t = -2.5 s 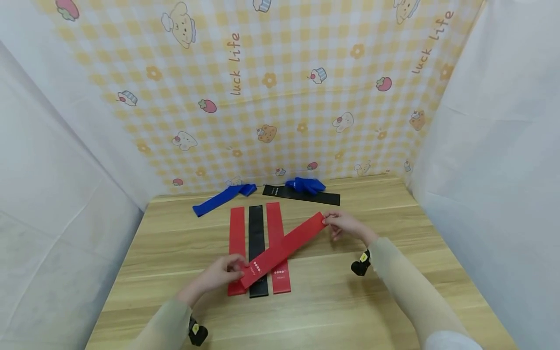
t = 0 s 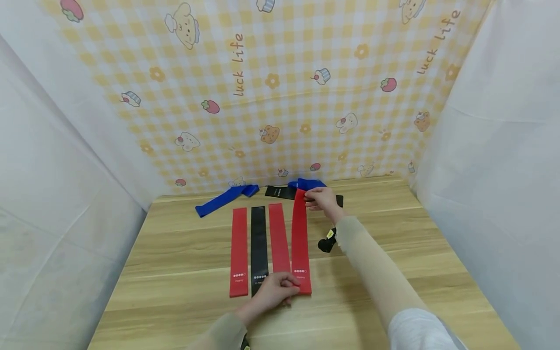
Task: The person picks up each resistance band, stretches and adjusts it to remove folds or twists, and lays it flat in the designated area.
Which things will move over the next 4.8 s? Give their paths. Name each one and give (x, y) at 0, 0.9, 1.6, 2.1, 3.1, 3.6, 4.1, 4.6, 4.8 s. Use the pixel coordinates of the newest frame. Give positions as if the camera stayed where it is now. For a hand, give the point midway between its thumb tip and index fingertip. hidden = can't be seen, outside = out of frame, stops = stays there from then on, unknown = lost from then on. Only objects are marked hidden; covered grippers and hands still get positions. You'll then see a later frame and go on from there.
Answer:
right hand: (303, 193) (301, 193) (300, 198) (298, 200) (298, 204) (296, 206) stops

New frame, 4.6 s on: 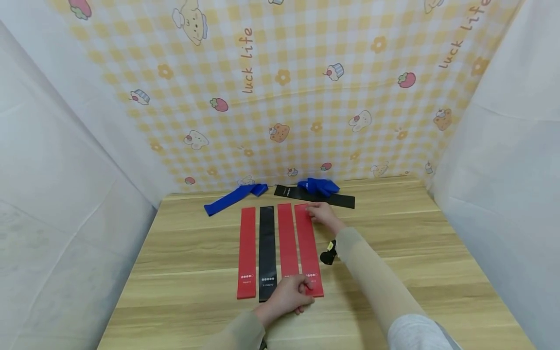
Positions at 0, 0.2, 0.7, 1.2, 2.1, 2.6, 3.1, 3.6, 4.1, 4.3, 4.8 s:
left hand: (312, 299) (312, 298) (312, 298) (312, 296) (308, 288) (283, 243) (288, 236) (304, 215) (301, 207) (299, 207) (291, 206)
right hand: (304, 207) (302, 208) (301, 207) (301, 205) (346, 200) (342, 207) (342, 201) (322, 202) (302, 210) (299, 214) (306, 208)

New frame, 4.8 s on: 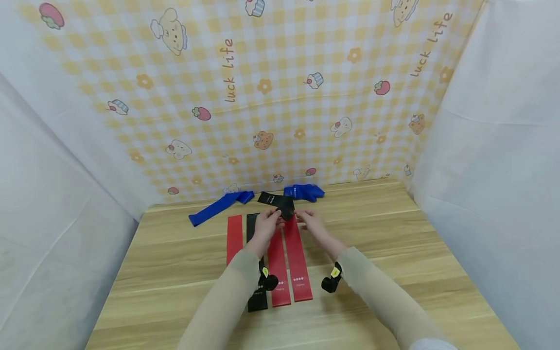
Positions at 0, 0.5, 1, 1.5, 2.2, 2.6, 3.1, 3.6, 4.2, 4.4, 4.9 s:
black resistance band: (286, 205) (280, 202) (281, 206) (281, 199) (289, 215) (291, 225) (290, 242) (289, 243) (282, 241) (282, 240) (282, 249)
left hand: (277, 211) (271, 207) (271, 215) (267, 222) (266, 237) (254, 246) (245, 255) (234, 254) (225, 247) stops
right hand: (292, 213) (284, 205) (288, 197) (291, 184) (309, 189) (318, 198) (329, 221) (326, 232) (325, 236) (324, 235) (324, 243)

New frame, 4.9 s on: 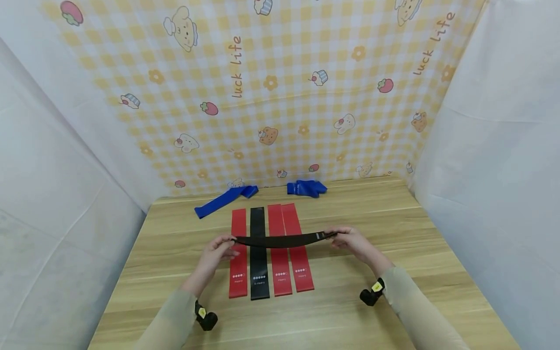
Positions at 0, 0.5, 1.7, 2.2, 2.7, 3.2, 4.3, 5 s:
black resistance band: (285, 241) (286, 243) (291, 241) (296, 237) (306, 237) (312, 238) stops
left hand: (230, 242) (230, 244) (248, 211) (258, 202) (276, 198) (287, 196) (299, 195) (300, 198)
right hand: (326, 237) (329, 240) (328, 263) (329, 270) (332, 275) (330, 280) (326, 281) (325, 283)

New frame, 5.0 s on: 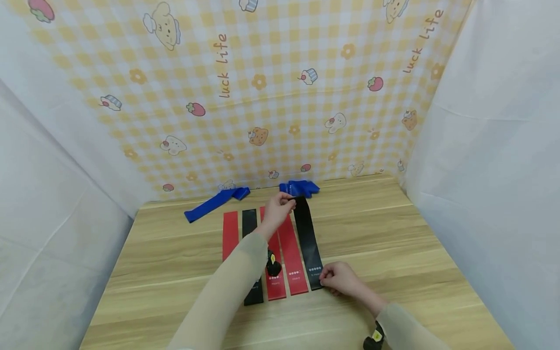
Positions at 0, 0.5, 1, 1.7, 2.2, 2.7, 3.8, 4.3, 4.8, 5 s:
black resistance band: (308, 241) (306, 243) (308, 244) (309, 243) (309, 244) (306, 255) stops
left hand: (291, 200) (291, 205) (294, 212) (297, 219) (300, 224) (284, 230) (197, 225) (187, 227) (194, 218) (203, 201)
right hand: (318, 285) (318, 285) (317, 286) (317, 287) (317, 287) (316, 281) (278, 214) (252, 219) (248, 218) (245, 216)

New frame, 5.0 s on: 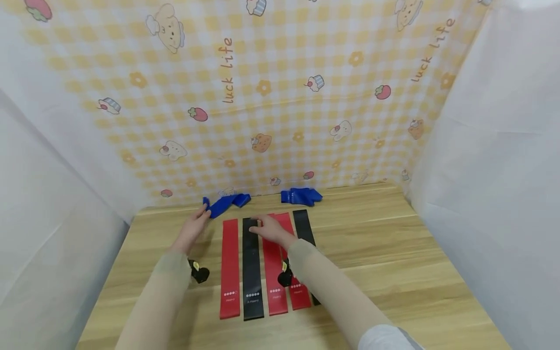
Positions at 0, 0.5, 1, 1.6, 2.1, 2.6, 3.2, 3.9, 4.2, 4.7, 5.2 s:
blue resistance band: (223, 204) (242, 202) (243, 192) (255, 189) (264, 214) (276, 245) (281, 268) (281, 275) (280, 275) (278, 269) (276, 266)
left hand: (203, 208) (228, 186) (230, 182) (216, 192) (211, 219) (213, 249) (221, 267) (221, 274) (221, 273) (216, 273) (213, 276)
right hand: (246, 224) (243, 211) (243, 191) (272, 181) (301, 203) (321, 240) (325, 265) stops

